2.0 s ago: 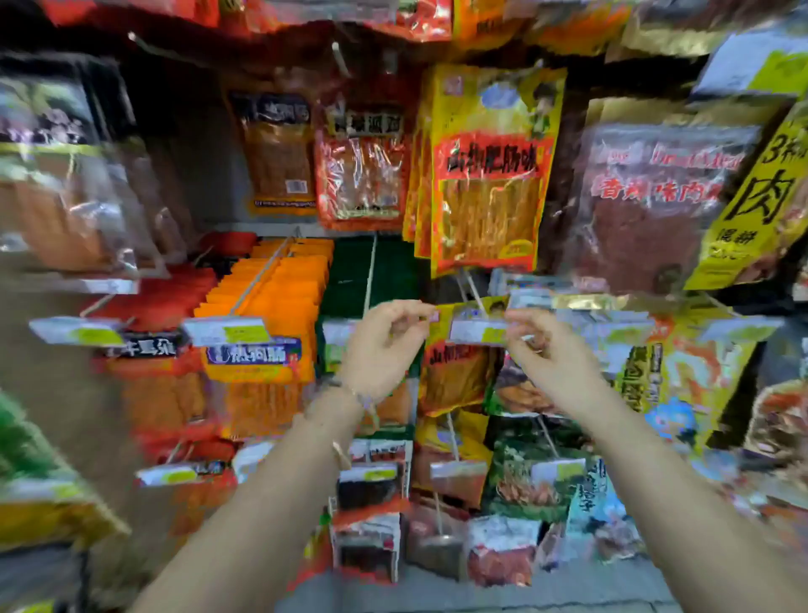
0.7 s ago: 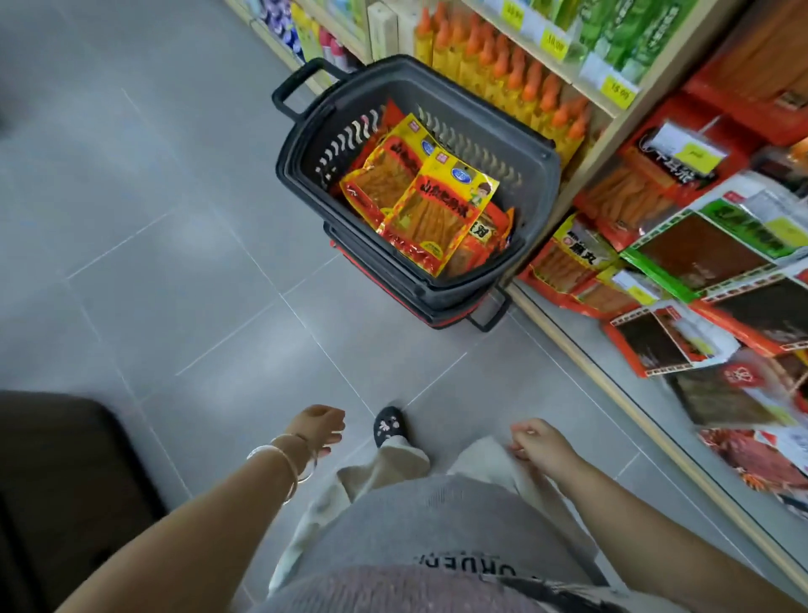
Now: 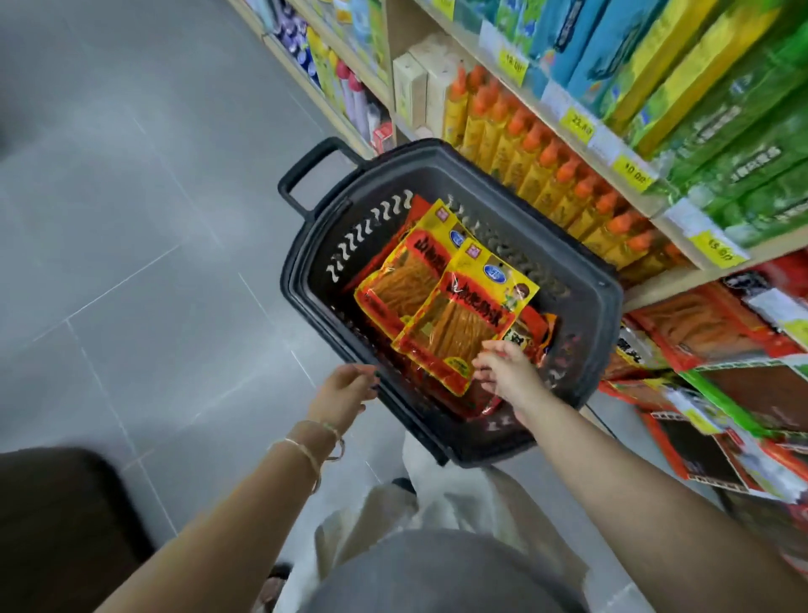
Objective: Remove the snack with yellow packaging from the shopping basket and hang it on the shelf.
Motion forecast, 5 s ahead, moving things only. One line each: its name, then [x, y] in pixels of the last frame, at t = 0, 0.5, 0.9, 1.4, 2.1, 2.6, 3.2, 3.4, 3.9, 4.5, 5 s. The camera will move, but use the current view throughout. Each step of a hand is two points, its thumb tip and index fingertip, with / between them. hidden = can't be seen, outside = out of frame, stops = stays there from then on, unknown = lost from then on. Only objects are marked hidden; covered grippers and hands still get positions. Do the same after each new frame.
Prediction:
yellow snack packet: [465, 316] [466, 311] [477, 301] [382, 246] [356, 240] [412, 212] [666, 486] outside outside outside hidden
yellow snack packet: [410, 272] [410, 272] [410, 272] [410, 272] [431, 270] [486, 276] outside outside outside hidden hidden
left hand: [367, 375]/[377, 374] [378, 307]/[389, 307] [388, 263]/[395, 265] [380, 210]/[376, 220] [356, 198]/[348, 213] [413, 160]/[404, 179] [698, 432]/[664, 407] [710, 585]/[680, 537] outside outside unknown
right hand: [479, 356]/[478, 346] [481, 332]/[483, 345] [504, 320]/[501, 328] [439, 292]/[439, 297] [442, 271]/[451, 298] [505, 292]/[506, 290] outside outside outside unknown

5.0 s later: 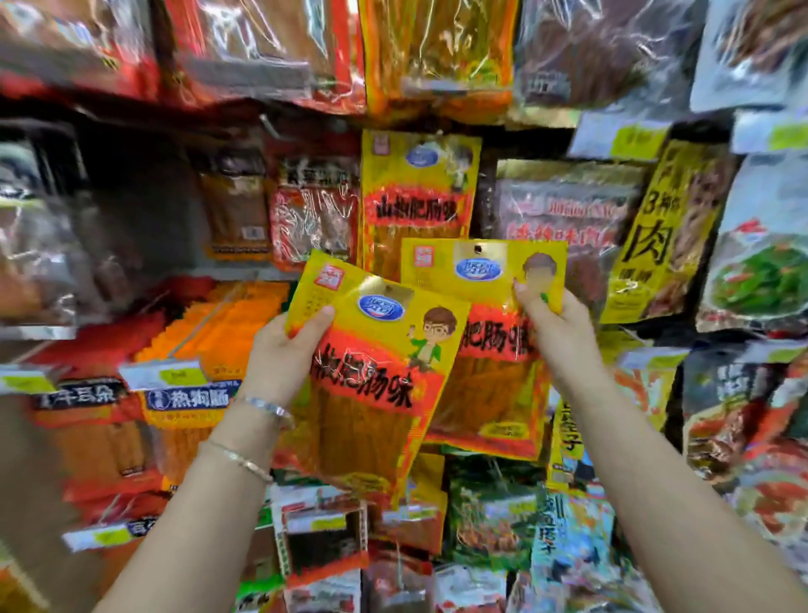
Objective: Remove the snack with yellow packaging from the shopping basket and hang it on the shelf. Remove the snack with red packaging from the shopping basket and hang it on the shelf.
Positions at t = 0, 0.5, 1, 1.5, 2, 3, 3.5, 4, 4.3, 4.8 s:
yellow snack packet: [369, 377] [370, 307] [353, 310] [370, 293] [442, 273] [430, 231] [426, 231] [408, 267] hidden hidden
yellow snack packet: [486, 344] [449, 230] [449, 241] [443, 217] [430, 141] hidden hidden hidden hidden hidden
left hand: [329, 309]/[332, 326] [323, 235]/[326, 246] [306, 237]/[319, 251] [320, 221]/[330, 234] [370, 215]/[344, 192] [403, 217]/[386, 175] [397, 283]/[381, 236] [355, 392]/[356, 371] outside outside
right hand: [513, 283]/[502, 284] [477, 161]/[471, 173] [471, 165]/[462, 174] [467, 184]/[495, 167] [482, 170]/[481, 175] [470, 175]/[492, 164] [451, 261]/[463, 212] [436, 417]/[436, 404] outside outside

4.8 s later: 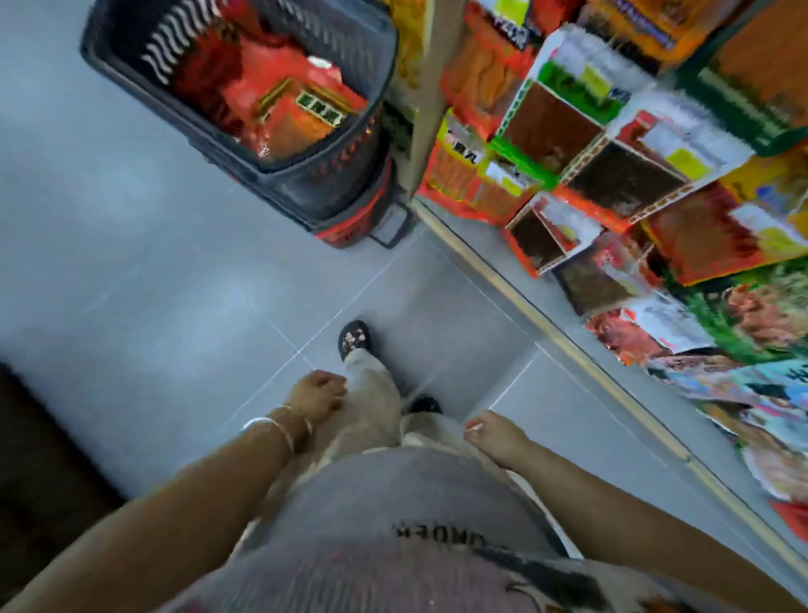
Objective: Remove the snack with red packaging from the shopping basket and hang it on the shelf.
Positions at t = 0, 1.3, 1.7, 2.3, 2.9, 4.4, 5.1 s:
red snack packet: [297, 116] [312, 121] [302, 121] outside [209, 29] [209, 11] [501, 133]
red snack packet: [259, 86] [259, 86] [259, 86] [259, 86] [310, 136] [311, 233] [565, 338]
left hand: [338, 390]/[344, 387] [194, 67]/[199, 60] [212, 68]/[219, 68] outside/[222, 27] [197, 24]/[192, 29] [210, 17]/[185, 43] [494, 105]/[477, 128]
right hand: [464, 431]/[465, 434] [319, 133]/[335, 145] [314, 127]/[335, 148] [271, 9]/[277, 8] [315, 102]/[345, 89] [278, 236]/[300, 242] [589, 363]/[561, 367]

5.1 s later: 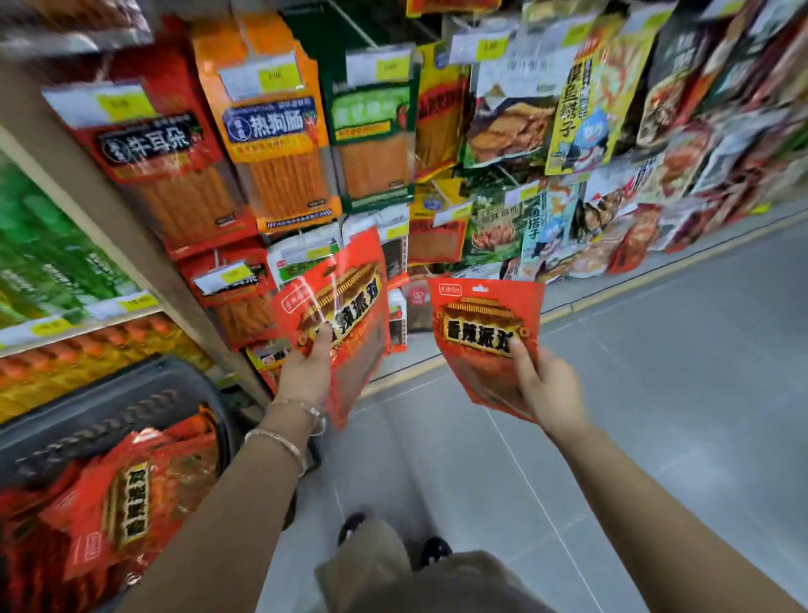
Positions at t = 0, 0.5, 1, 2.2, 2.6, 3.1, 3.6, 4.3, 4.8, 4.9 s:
red snack packet: [341, 326] [283, 129] outside outside outside outside outside outside outside outside
red snack packet: [489, 348] [421, 83] outside outside outside hidden hidden hidden hidden hidden
left hand: [322, 322]/[318, 339] [248, 73]/[252, 68] outside outside outside outside outside outside outside outside
right hand: [513, 340]/[509, 358] [458, 57]/[452, 77] outside outside outside outside outside outside outside outside

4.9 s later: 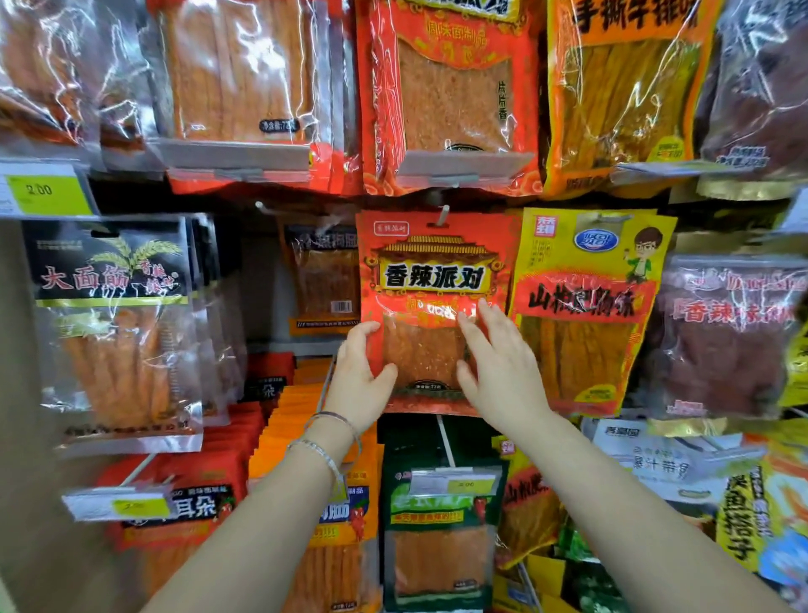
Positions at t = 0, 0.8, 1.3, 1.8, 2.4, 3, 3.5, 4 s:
red snack packet: [436, 310] [420, 294] [411, 405] stops
left hand: [391, 362]/[380, 323] [392, 340]/[394, 327] outside unknown
right hand: [462, 359]/[463, 310] [445, 336]/[441, 317] outside unknown

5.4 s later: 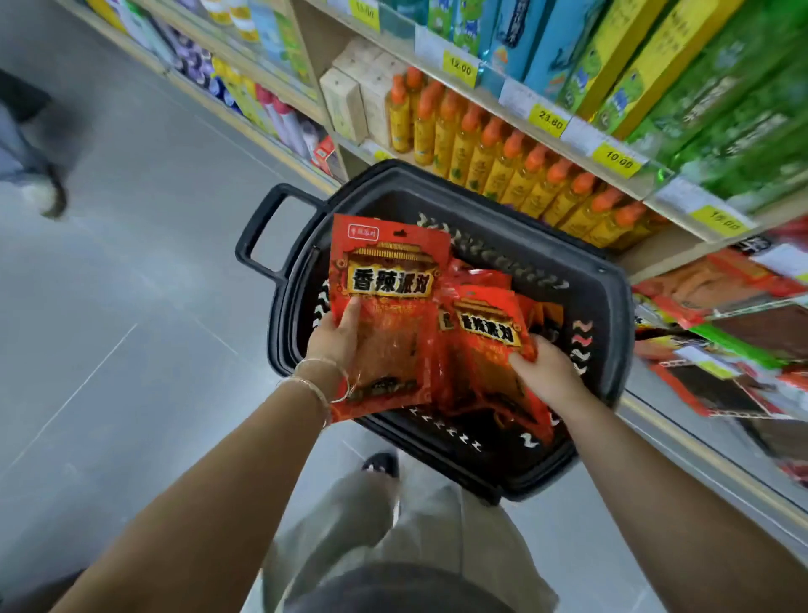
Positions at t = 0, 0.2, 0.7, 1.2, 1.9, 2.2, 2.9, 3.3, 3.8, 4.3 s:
red snack packet: [385, 316] [388, 326] [498, 492] outside outside outside hidden hidden hidden hidden
red snack packet: [492, 354] [516, 360] outside outside outside hidden hidden hidden hidden hidden
left hand: [355, 291]/[356, 309] [360, 309]/[368, 326] [464, 489]/[477, 478] outside/[650, 605] outside unknown
right hand: [507, 352]/[507, 345] [529, 384]/[537, 365] outside outside outside unknown

